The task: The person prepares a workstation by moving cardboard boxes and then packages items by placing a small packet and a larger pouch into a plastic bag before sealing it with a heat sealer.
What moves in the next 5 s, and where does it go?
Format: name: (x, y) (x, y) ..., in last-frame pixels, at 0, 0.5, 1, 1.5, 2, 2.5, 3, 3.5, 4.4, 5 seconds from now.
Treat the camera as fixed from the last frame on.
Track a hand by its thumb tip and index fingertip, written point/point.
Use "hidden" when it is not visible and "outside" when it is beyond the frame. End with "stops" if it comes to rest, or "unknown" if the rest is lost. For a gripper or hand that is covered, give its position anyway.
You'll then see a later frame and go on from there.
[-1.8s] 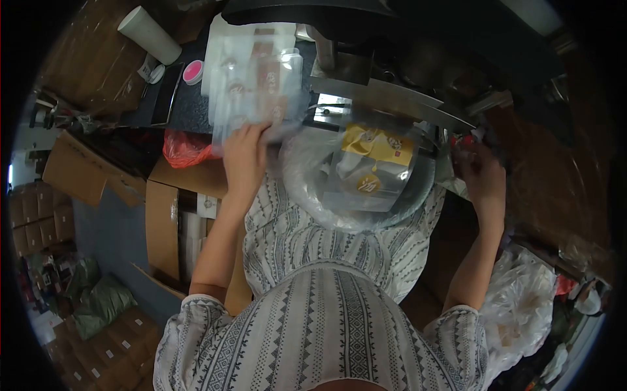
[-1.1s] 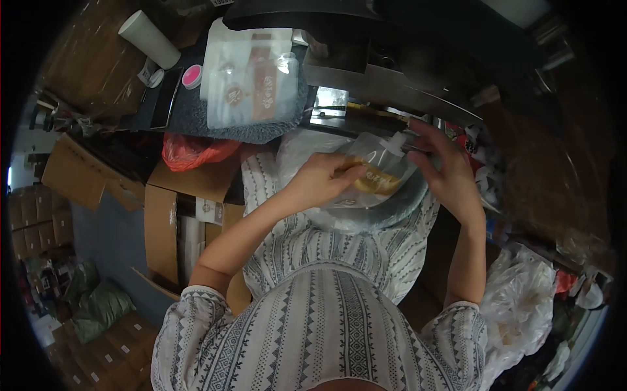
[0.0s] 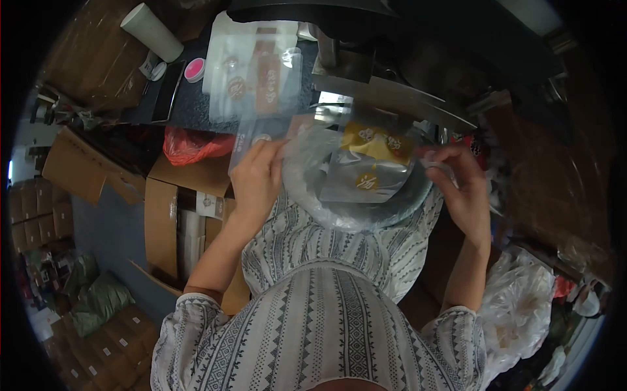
clear printed pouch: (274, 143) (366, 182) (366, 169) (366, 169) hidden hidden hidden hidden hidden hidden
clear printed pouch: (255, 88) (255, 88) (254, 90) (292, 154) (368, 170) (373, 162) hidden hidden hidden hidden
clear printed pouch: hidden hidden hidden hidden hidden (257, 86) (256, 114) (297, 147) (369, 174) (364, 164)
clear printed pouch: hidden hidden hidden hidden hidden hidden hidden (252, 87) (252, 87) (282, 145)
white plastic spout: (429, 161) (391, 145) hidden hidden hidden hidden hidden hidden hidden hidden
white plastic spout: hidden hidden hidden hidden hidden hidden (419, 154) (379, 158) hidden hidden
left hand: (279, 151)/(280, 145) (356, 179)/(351, 176) (294, 110)/(285, 94) (296, 166)/(298, 160) (371, 130)/(372, 137) (272, 69)/(255, 47) (279, 150)/(270, 125) (285, 162)/(291, 147) (356, 124)/(354, 127) (289, 156)/(290, 147)
right hand: (433, 165)/(439, 160) (398, 156)/(402, 141) (466, 164)/(468, 154) (369, 156)/(364, 136) (463, 143)/(469, 127) (469, 153)/(470, 141) (416, 162)/(420, 143) (379, 168)/(385, 146) (472, 145)/(475, 133) (409, 163)/(414, 148)

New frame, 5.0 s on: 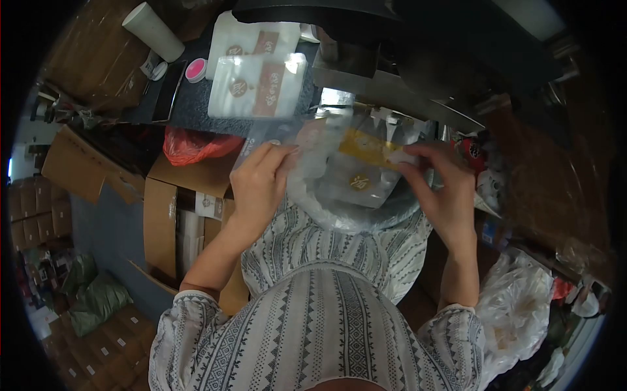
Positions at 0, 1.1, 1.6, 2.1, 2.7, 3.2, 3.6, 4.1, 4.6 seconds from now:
clear printed pouch: (284, 147) (363, 169) (363, 169) hidden hidden hidden hidden hidden hidden
clear printed pouch: (255, 88) (258, 117) (269, 143) (352, 177) (367, 172) stops
white plastic spout: hidden hidden (456, 150) (383, 154) (376, 136) (370, 122) hidden hidden hidden
left hand: (290, 157)/(291, 149) (273, 141)/(272, 118) (270, 155)/(273, 143) (341, 182)/(343, 174) (268, 89)/(261, 76) (265, 89)/(260, 75) stops
right hand: (409, 165)/(414, 150) (464, 142)/(466, 134) (459, 154)/(462, 143) (386, 163)/(388, 143) (472, 138)/(476, 125) (470, 138)/(473, 125) (469, 136)/(471, 124) (468, 135)/(473, 122) (473, 145)/(474, 128)

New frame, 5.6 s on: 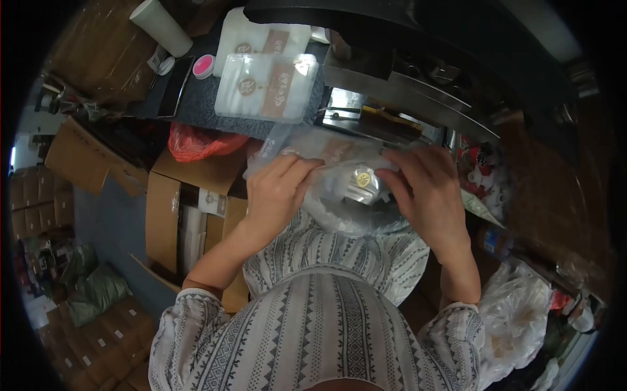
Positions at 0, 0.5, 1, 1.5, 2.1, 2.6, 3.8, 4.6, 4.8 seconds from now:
clear printed pouch: (313, 156) (373, 172) (376, 171) (376, 171) hidden hidden hidden hidden hidden
clear printed pouch: (265, 88) (265, 88) (265, 107) (261, 124) (367, 183) (376, 170) hidden hidden hidden
clear printed pouch: hidden hidden hidden hidden (263, 104) (263, 106) (376, 171) (376, 171) hidden
clear printed pouch: hidden hidden hidden hidden hidden hidden (262, 88) (276, 136) (309, 150)
white plastic spout: hidden hidden hidden (438, 157) (391, 137) hidden hidden hidden hidden
white plastic spout: hidden hidden hidden hidden hidden hidden hidden (453, 166) (390, 157)
left hand: (310, 171)/(315, 163) (378, 138)/(377, 143) (287, 138)/(281, 115) (281, 131)/(277, 120) (359, 177)/(354, 177) (303, 106)/(286, 93) (305, 110)/(288, 84) (273, 151)/(273, 141) (300, 165)/(303, 157)
right hand: (385, 173)/(393, 156) (442, 174)/(452, 151) (473, 175)/(468, 158) (435, 168)/(438, 152) (407, 161)/(409, 138) (477, 176)/(477, 171) (478, 171)/(481, 161) (449, 173)/(454, 160) (387, 170)/(402, 151)

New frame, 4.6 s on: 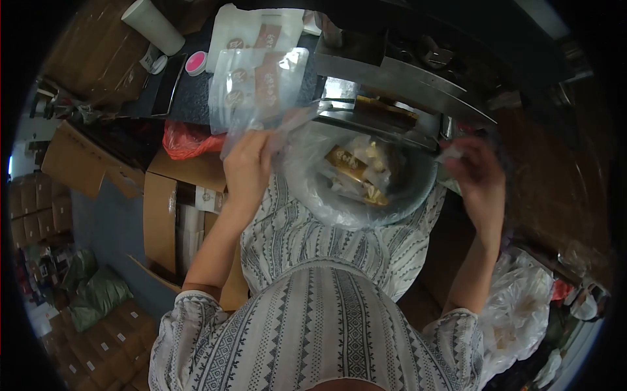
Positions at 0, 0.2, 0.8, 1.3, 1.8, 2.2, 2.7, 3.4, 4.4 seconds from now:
clear printed pouch: (269, 129) (303, 141) (372, 162) (372, 159) hidden hidden hidden hidden hidden
clear printed pouch: (254, 101) (254, 101) (254, 101) (253, 119) (358, 174) (371, 171) (374, 159) hidden hidden
clear printed pouch: hidden hidden hidden hidden (255, 80) (255, 80) (266, 132) (328, 165) (368, 163)
white plastic spout: (450, 153) (386, 145) hidden hidden hidden hidden hidden hidden hidden
white plastic spout: hidden hidden hidden (463, 149) (380, 144) hidden hidden hidden hidden
white plastic spout: hidden hidden hidden hidden hidden hidden (433, 153) (372, 157) hidden
left hand: (267, 143)/(267, 133) (294, 156)/(297, 148) (371, 133)/(370, 142) (269, 131)/(270, 113) (343, 172)/(347, 168) (371, 130)/(373, 133) (263, 150)/(268, 132) (324, 178)/(325, 171) (237, 40)/(241, 9)
right hand: (446, 161)/(451, 148) (383, 157)/(397, 138) (433, 167)/(443, 146) (465, 159)/(466, 147) (382, 160)/(388, 137) (479, 169)/(486, 159) (433, 159)/(443, 151) (370, 168)/(384, 153) (344, 168)/(348, 145)

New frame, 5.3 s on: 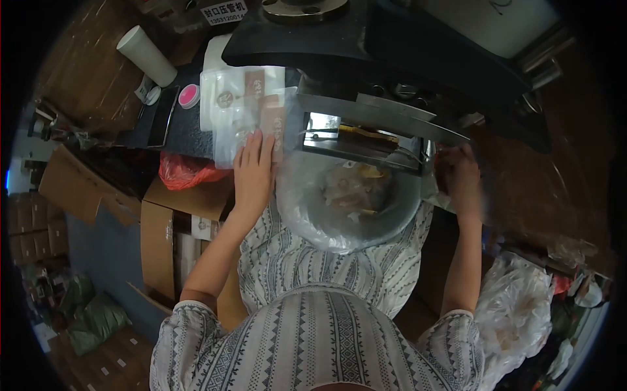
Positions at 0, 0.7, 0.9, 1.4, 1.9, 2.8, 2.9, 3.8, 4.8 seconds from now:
clear printed pouch: (255, 139) (291, 181) (306, 183) (352, 195) (351, 191) hidden hidden hidden hidden
clear printed pouch: hidden (250, 130) (250, 130) (250, 130) (261, 168) (359, 186) (357, 186) (344, 195) hidden
clear printed pouch: hidden hidden hidden hidden hidden hidden hidden (239, 137) (351, 192)
white plastic spout: hidden (354, 171) (352, 184) hidden hidden hidden hidden hidden hidden
left hand: (274, 164)/(270, 137) (282, 190)/(281, 179) (307, 208)/(308, 197) (349, 165)/(347, 169) (266, 175)/(271, 166) (360, 163)/(361, 172) (360, 160)/(363, 171) (272, 162)/(265, 139) (353, 152)/(355, 162)
right hand: (448, 161)/(447, 152) (370, 180)/(367, 165) (365, 188)/(361, 169) (457, 172)/(462, 165) (404, 179)/(410, 166) (416, 175)/(425, 154) (442, 158)/(450, 140) (442, 173)/(450, 161) (447, 176)/(451, 161)

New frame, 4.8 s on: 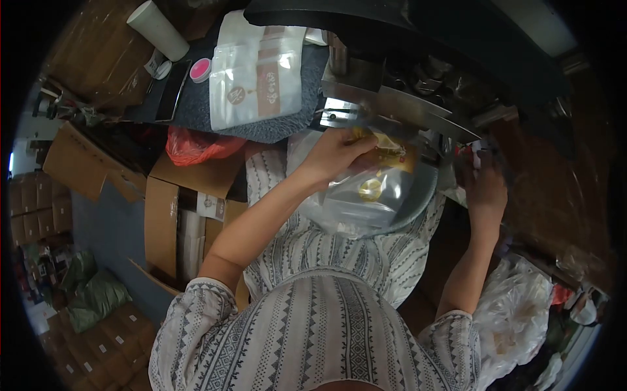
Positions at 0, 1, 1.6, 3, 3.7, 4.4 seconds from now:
clear printed pouch: (370, 176) (359, 189) hidden hidden hidden hidden
clear printed pouch: (255, 98) (276, 153) (373, 177) hidden hidden hidden
clear printed pouch: hidden (257, 116) (257, 116) (370, 179) (369, 175) hidden
clear printed pouch: hidden hidden hidden (254, 99) (286, 149) (369, 181)
left hand: (372, 135)/(373, 146) (277, 164)/(282, 148) (376, 143)/(374, 152) (370, 138)/(369, 151) (299, 165)/(303, 156) (368, 151)/(365, 161)
right hand: (464, 170)/(469, 156) (363, 162)/(368, 143) (437, 167)/(446, 150) (468, 149)/(476, 133) (417, 165)/(411, 149) (432, 162)/(441, 144)

